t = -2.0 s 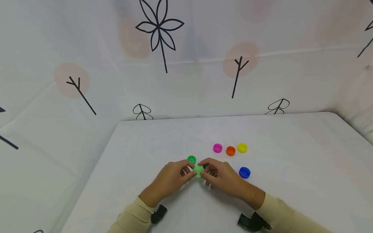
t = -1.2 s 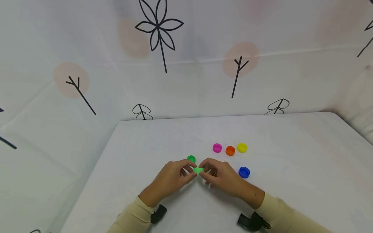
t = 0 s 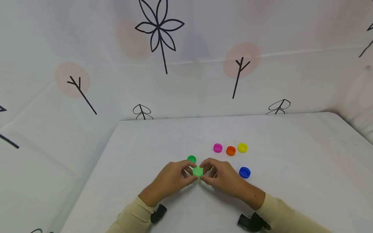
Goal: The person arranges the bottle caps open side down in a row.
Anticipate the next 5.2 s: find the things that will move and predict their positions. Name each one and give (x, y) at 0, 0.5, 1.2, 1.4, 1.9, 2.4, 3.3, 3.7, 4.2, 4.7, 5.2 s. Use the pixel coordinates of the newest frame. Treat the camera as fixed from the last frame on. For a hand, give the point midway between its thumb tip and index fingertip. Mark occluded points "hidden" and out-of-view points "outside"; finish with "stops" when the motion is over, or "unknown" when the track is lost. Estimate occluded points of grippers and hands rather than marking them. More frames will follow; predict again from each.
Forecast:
light green bottle cap: (198, 172) (195, 177) (193, 184) stops
left hand: (202, 175) (199, 180) (197, 186) (196, 187) (196, 188) (196, 188) (196, 162) (194, 162) (193, 165) stops
right hand: (204, 175) (203, 180) (202, 186) (201, 186) (201, 186) (202, 186) (197, 164) (197, 161) (196, 164) stops

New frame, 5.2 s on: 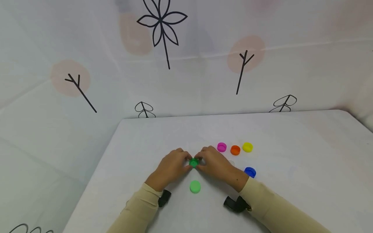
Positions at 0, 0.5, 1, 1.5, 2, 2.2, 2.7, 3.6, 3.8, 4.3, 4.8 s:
dark green bottle cap: (194, 162) (195, 158) (195, 154) (194, 150) (194, 151) (194, 150) (194, 150) (194, 150) (194, 150) (201, 161) (206, 172)
left hand: (197, 164) (198, 160) (199, 155) (197, 152) (197, 153) (198, 153) (198, 152) (199, 153) (199, 154) (206, 165) (211, 176)
right hand: (200, 165) (200, 160) (201, 156) (200, 151) (201, 152) (201, 152) (201, 152) (200, 153) (200, 153) (208, 164) (213, 175)

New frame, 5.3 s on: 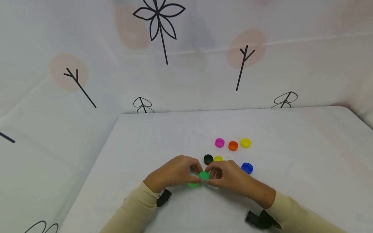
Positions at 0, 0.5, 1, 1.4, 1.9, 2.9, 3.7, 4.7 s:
left hand: (208, 180) (208, 182) (207, 184) (207, 184) (207, 183) (205, 164) (208, 165) (210, 165)
right hand: (211, 179) (211, 181) (211, 182) (212, 182) (211, 182) (213, 168) (216, 163) (216, 163)

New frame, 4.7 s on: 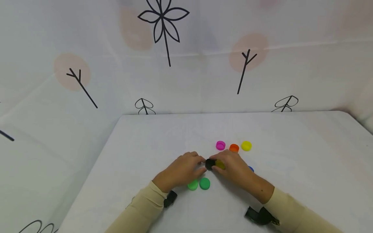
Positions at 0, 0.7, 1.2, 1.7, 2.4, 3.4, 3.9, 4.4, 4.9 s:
black bottle cap: (210, 164) (208, 161) (208, 159) (209, 158) (210, 156) (211, 158) (217, 162) (216, 170) (216, 176)
left hand: (211, 167) (210, 162) (211, 160) (212, 157) (214, 156) (216, 160) (220, 165) (219, 173) (218, 179)
right hand: (217, 165) (214, 163) (215, 161) (215, 160) (217, 159) (218, 161) (225, 165) (222, 172) (224, 181)

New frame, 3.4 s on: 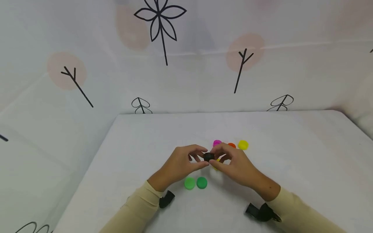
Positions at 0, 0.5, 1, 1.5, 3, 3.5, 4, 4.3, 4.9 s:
black bottle cap: (209, 157) (215, 161) (214, 168) (214, 175) (214, 181) stops
left hand: (214, 159) (218, 163) (217, 171) (216, 178) (216, 182) (216, 183) (216, 183) (216, 183) (213, 172)
right hand: (215, 159) (222, 164) (220, 170) (222, 179) stops

